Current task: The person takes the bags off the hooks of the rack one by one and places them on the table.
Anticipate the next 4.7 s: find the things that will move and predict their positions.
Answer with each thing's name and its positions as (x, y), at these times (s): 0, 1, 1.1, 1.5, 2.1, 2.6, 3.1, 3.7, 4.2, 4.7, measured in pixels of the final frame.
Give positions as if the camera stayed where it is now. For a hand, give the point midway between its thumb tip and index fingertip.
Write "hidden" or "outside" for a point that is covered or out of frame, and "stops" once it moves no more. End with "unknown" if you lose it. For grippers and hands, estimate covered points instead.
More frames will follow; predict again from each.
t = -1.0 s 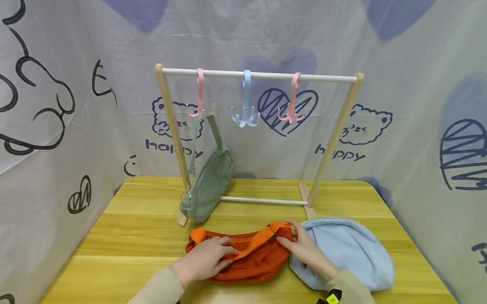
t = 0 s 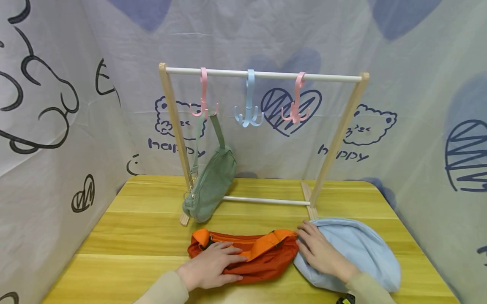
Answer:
left hand: (245, 262) (250, 260) (250, 261) (251, 261) (240, 255) (241, 260) (242, 234) (220, 172) (210, 135) (203, 123)
right hand: (291, 232) (297, 239) (297, 238) (298, 240) (283, 227) (268, 244) (264, 234) (266, 206) (260, 192) (250, 182)

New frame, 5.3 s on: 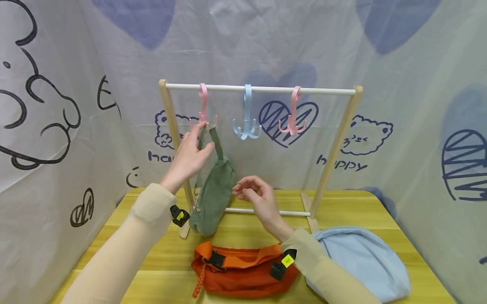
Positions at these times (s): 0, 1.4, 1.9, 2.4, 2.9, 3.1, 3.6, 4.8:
green shoulder bag: (214, 196) (219, 207) (216, 203) (220, 211) (218, 208) (215, 214) (214, 203) (208, 199)
left hand: (210, 133) (203, 130) (201, 124) (204, 129) (204, 136) (201, 135) (198, 129) (209, 114)
right hand: (239, 185) (224, 143) (219, 131) (216, 134) (215, 137) stops

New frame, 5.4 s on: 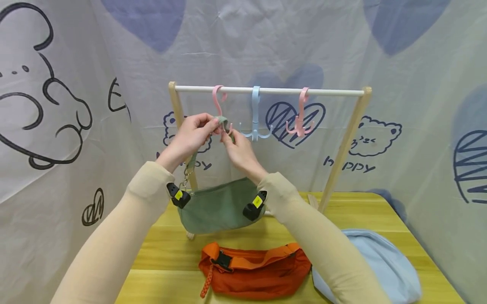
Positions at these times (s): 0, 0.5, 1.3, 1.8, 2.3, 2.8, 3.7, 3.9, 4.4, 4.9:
green shoulder bag: (220, 207) (219, 207) (227, 203) (226, 207) (228, 218) (231, 225) (233, 226) (234, 226) (241, 223) (242, 219)
left hand: (219, 125) (218, 127) (218, 129) (217, 134) (219, 146) (226, 152) (223, 170) (222, 179) (221, 202) (216, 210)
right hand: (221, 137) (229, 140) (235, 124) (235, 134) (236, 154) (243, 179) (256, 207) (256, 206) (260, 202) (261, 196)

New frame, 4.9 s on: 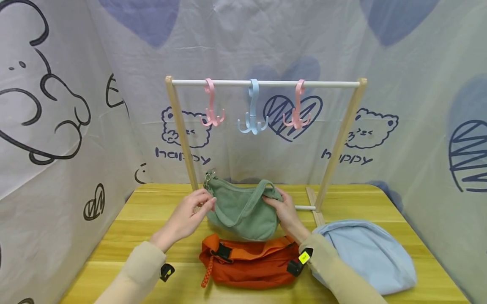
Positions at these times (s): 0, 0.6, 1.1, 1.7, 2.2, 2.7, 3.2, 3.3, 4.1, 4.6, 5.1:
green shoulder bag: (241, 212) (237, 214) (236, 219) (218, 225) (195, 232) (171, 236) (157, 245) (155, 246) (149, 260) stops
left hand: (215, 203) (200, 189) (205, 195) (188, 202) (164, 207) (142, 212) (126, 220) (124, 221) (124, 234) (164, 237) (178, 251)
right hand: (260, 189) (259, 193) (259, 194) (245, 202) (223, 208) (205, 211) (193, 216) (191, 218) (193, 230) (218, 224) (244, 258)

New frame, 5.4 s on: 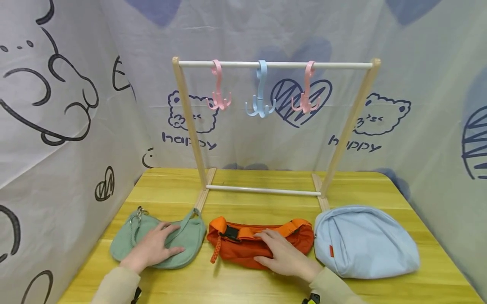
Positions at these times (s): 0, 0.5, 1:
right hand: (250, 241) (251, 240) (256, 231)

